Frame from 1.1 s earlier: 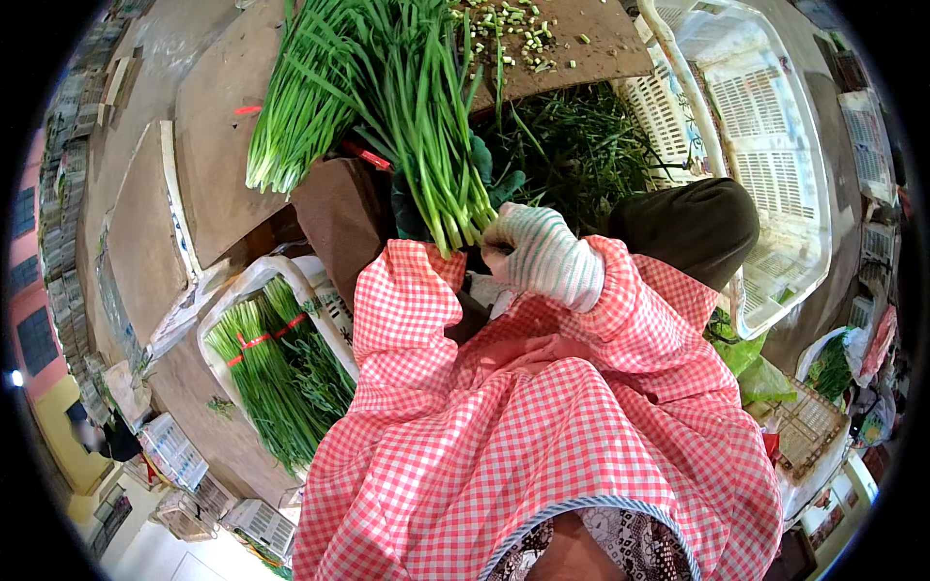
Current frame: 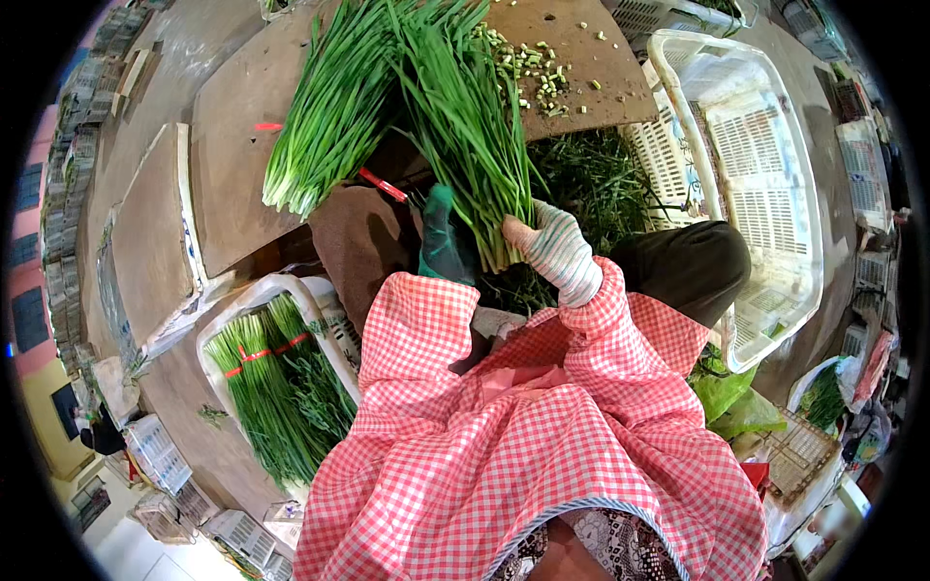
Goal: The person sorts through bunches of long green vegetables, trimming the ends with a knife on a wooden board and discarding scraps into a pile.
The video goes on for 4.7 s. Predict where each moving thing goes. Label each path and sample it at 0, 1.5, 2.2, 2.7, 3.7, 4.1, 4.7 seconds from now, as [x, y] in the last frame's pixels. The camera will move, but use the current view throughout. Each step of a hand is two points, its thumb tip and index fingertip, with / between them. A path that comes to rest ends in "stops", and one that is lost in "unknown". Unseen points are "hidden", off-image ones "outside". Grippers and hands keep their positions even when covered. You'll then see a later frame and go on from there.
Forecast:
bunch of long green chives: [465, 134] [576, 128] [373, 102] [409, 68] [535, 60] stops
empty white plastic crate: [745, 192] [745, 192] [745, 192] [745, 192] [741, 216] [741, 221] [753, 230]
left hand: [442, 196]/[470, 175] [467, 207]/[450, 160] [302, 196]/[278, 157] [343, 178]/[303, 119] [440, 103]/[436, 50] [628, 149]/[624, 126] [717, 157]/[705, 152]
right hand: [506, 221]/[505, 208] [628, 156]/[616, 157] [575, 174]/[573, 179] [564, 183]/[566, 184] [739, 356]/[734, 352] [746, 344]/[752, 347] [747, 360]/[750, 359]

